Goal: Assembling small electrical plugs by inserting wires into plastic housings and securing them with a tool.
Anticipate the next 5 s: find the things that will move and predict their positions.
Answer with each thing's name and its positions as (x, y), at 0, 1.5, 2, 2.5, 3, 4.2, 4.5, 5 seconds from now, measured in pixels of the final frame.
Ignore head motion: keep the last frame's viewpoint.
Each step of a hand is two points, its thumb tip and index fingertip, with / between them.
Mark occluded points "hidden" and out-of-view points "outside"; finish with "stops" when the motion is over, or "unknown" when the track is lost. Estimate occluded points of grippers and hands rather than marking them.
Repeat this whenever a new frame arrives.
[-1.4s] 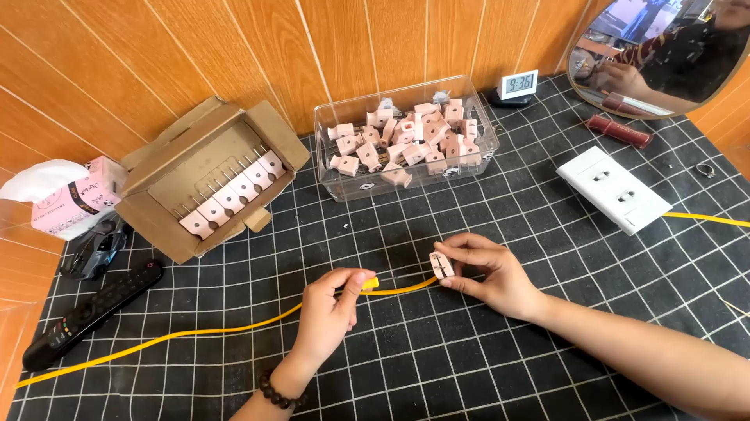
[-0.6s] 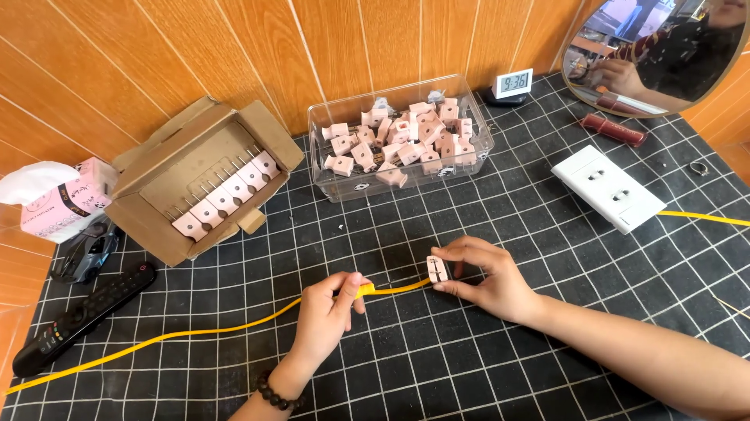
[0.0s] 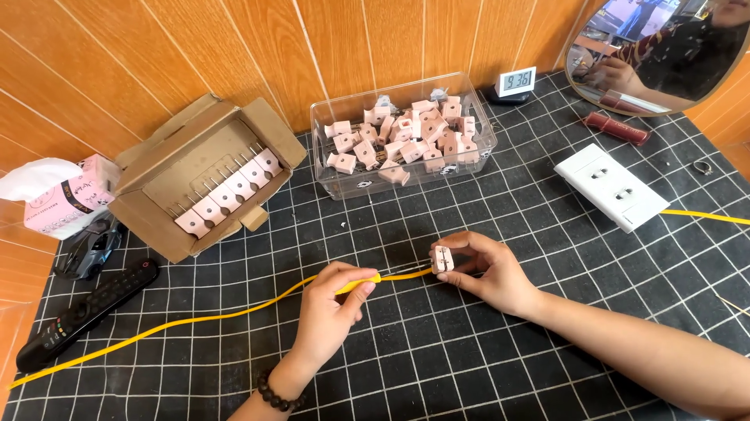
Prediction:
yellow cable: (234, 315) (237, 331) (231, 326) (234, 322) (238, 320) (238, 334) (235, 337) (238, 352)
pink plug housing half: (446, 258) (446, 238) (445, 244) (449, 251) (448, 252) stops
pink plug housing half: (438, 260) (445, 244) (439, 249) (438, 253) (439, 255) stops
left hand: (369, 285)/(377, 274) (382, 293)/(379, 274) (377, 288)/(382, 275) (368, 282)/(380, 268) (366, 281)/(376, 258) (363, 275)/(374, 276) (369, 281)/(377, 266) (379, 292)/(377, 256)
right hand: (443, 278)/(440, 246) (445, 254)/(428, 234) (443, 262)/(426, 240) (448, 262)/(436, 238) (442, 269)/(430, 249) (434, 274)/(431, 248) (438, 266)/(432, 240) (439, 267)/(433, 243)

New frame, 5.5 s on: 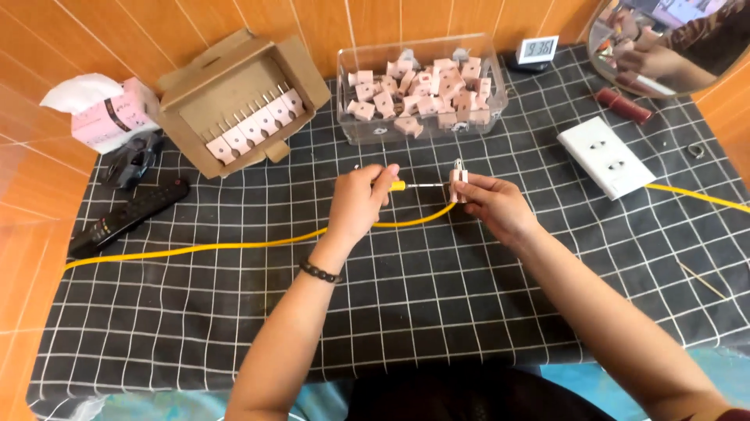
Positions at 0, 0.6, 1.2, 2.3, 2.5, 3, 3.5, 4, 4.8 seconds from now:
yellow-handled screwdriver: (400, 186) (396, 189) (413, 241) (403, 231) (406, 231) (413, 243) (403, 192) (404, 193) (398, 200)
yellow cable: (265, 244) (274, 228) (267, 225) (264, 228) (264, 228) (267, 243) (265, 231) stops
pink plug housing half: (463, 184) (465, 176) (458, 191) (474, 176) (512, 172) stops
pink plug housing half: (454, 185) (455, 178) (446, 190) (461, 173) (489, 162) (494, 156) stops
metal plug prong: hidden hidden hidden (442, 165) (442, 165) (456, 183) stops
metal plug prong: hidden hidden hidden (440, 157) (440, 157) (454, 178) stops
left hand: (396, 167)/(396, 185) (385, 174)/(393, 185) (421, 224)/(420, 221) (415, 208)/(407, 206) (418, 210)/(409, 209) (428, 232)/(422, 228) (403, 199)/(404, 185) (401, 199)/(405, 186) (388, 188)/(397, 200)
right hand: (457, 186)/(456, 177) (455, 179)/(453, 165) (457, 194)/(451, 175) (427, 227)/(428, 186) (458, 190)/(466, 165) (459, 193)/(460, 190) (468, 189)/(464, 184) (466, 190)/(464, 185) (460, 193)/(458, 187)

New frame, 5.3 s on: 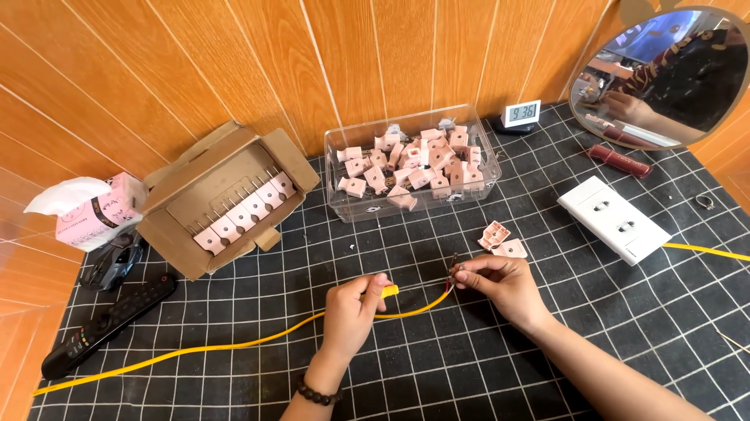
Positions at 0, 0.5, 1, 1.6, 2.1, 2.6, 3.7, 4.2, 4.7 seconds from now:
yellow-handled screwdriver: (393, 290) (418, 321) (419, 324) (424, 327) (391, 286) (395, 286) (395, 288) (412, 310) (401, 292)
yellow cable: (248, 344) (246, 347) (246, 347) (254, 346) (249, 342) (246, 342) (260, 340) (249, 338) (242, 324)
left hand: (384, 279)/(393, 287) (415, 321)/(409, 312) (422, 314)/(411, 311) (416, 324)/(417, 313) (392, 291)/(391, 277) (395, 291)/(394, 277) (390, 284)/(398, 278) (405, 312)/(406, 299) (404, 293)/(397, 284)
right hand: (460, 278)/(457, 270) (472, 262)/(471, 256) (459, 274)/(456, 258) (463, 269)/(451, 270) (466, 268)/(456, 266) (464, 270)/(457, 268) (458, 271)/(453, 268) (466, 267)/(460, 264) (473, 266)/(473, 265)

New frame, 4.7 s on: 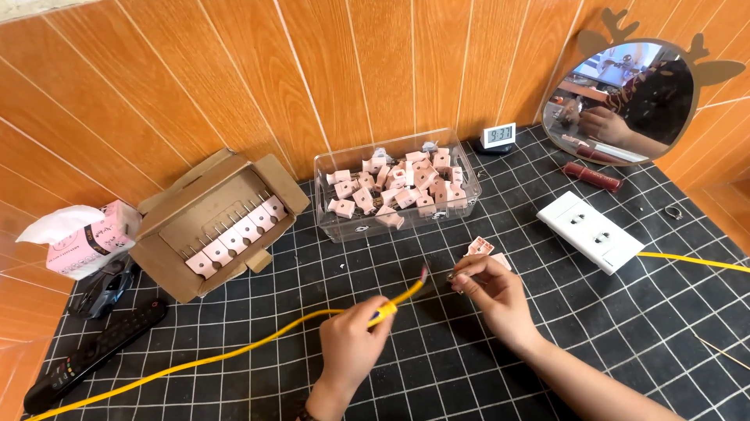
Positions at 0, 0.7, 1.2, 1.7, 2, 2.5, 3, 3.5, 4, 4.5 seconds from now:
yellow-handled screwdriver: (390, 309) (406, 352) (402, 350) (403, 348) (398, 346) (389, 335) (395, 343) (403, 347) (403, 345) (373, 293)
pink plug housing half: (499, 262) (499, 262) (485, 268) (485, 268) (456, 281) (445, 304) (441, 323) (439, 333) (433, 335) (455, 285)
metal plug prong: (451, 278) (427, 337) (426, 329) (426, 328) (421, 324) (415, 312) (422, 322) (430, 330) (425, 328) (449, 277)
left hand: (394, 310)/(387, 301) (410, 333)/(429, 318) (411, 327)/(417, 325) (409, 328)/(415, 328) (403, 322)/(413, 321) (403, 317)/(408, 308) (411, 324)/(417, 318) (418, 330)/(423, 324) (399, 329)/(419, 322) (384, 303)/(374, 285)
right hand: (459, 281)/(459, 279) (425, 330)/(419, 328) (467, 280)/(478, 242) (480, 277)/(480, 248) (463, 277)/(442, 276) (438, 312)/(428, 300) (432, 338)/(416, 317) (424, 346)/(431, 356) (424, 338)/(439, 359) (447, 285)/(442, 300)

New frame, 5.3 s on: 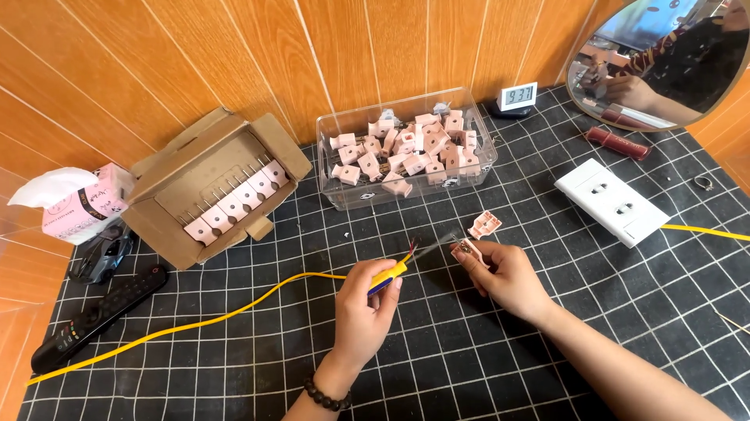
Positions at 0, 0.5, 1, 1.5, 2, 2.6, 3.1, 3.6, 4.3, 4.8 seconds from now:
yellow-handled screwdriver: (400, 268) (413, 280) (414, 281) (410, 280) (408, 280) (410, 278) (411, 278) (409, 281) (405, 279) (411, 322)
pink plug housing half: (466, 253) (471, 249) (473, 249) (473, 249) (471, 251) (468, 251) (468, 251) (467, 252) (467, 247) (452, 264)
metal plug prong: (462, 243) (461, 238) (461, 239) (460, 239) (459, 241) (458, 241) (457, 242) (456, 244) (460, 237) (442, 256)
left hand: (398, 282)/(397, 266) (407, 292)/(411, 273) (410, 290)/(411, 275) (404, 288)/(406, 273) (396, 281)/(407, 275) (407, 287)/(415, 277) (410, 288)/(413, 276) (406, 285)/(408, 277) (400, 282)/(405, 271) (426, 301)/(417, 306)
right hand: (458, 254)/(472, 279) (462, 252)/(457, 263) (464, 253)/(452, 250) (464, 253)/(456, 254) (465, 257)/(482, 273) (464, 257)/(473, 272) (463, 257)/(480, 274) (462, 259)/(479, 276) (462, 254)/(458, 248) (446, 273)/(440, 266)

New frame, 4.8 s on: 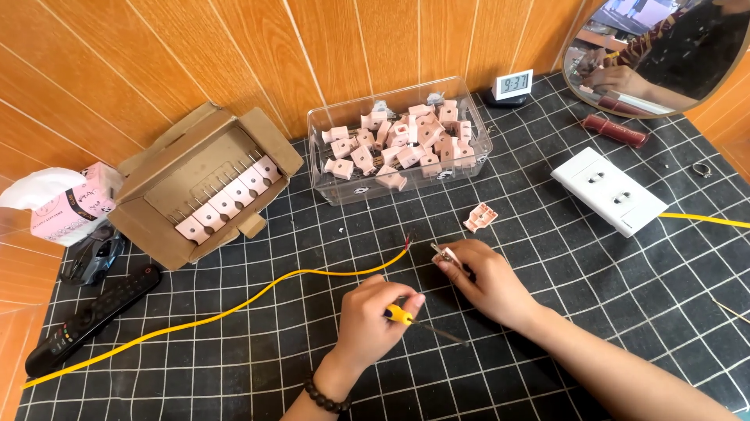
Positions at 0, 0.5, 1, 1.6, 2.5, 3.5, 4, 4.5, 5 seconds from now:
yellow-handled screwdriver: (407, 318) (418, 337) (420, 334) (415, 326) (410, 334) (406, 339) (406, 341) (410, 345) (407, 340)
pink plug housing half: (448, 258) (459, 247) (461, 249) (456, 254) (440, 294) (441, 299) (441, 299) (442, 297) (443, 292)
metal plug prong: hidden (430, 278) (432, 288) (427, 285) (424, 283) (425, 292) stops
metal plug prong: (438, 250) (456, 236) (460, 234) (455, 240) (431, 279) (430, 284) (432, 282) stops
left hand: (422, 297)/(413, 302) (425, 311)/(439, 287) (403, 310)/(427, 295) (418, 294)/(421, 286) (412, 291)/(418, 281) (415, 292)/(425, 284) (417, 293)/(427, 287) (422, 295)/(428, 291) (415, 290)/(424, 284)
right hand: (442, 267)/(436, 260) (452, 247)/(442, 263) (454, 244)/(449, 269) (449, 251)/(441, 265) (430, 287)/(441, 314) (431, 295)/(434, 319) (432, 294)/(440, 317) (432, 292)/(441, 318) (436, 279)/(430, 306)

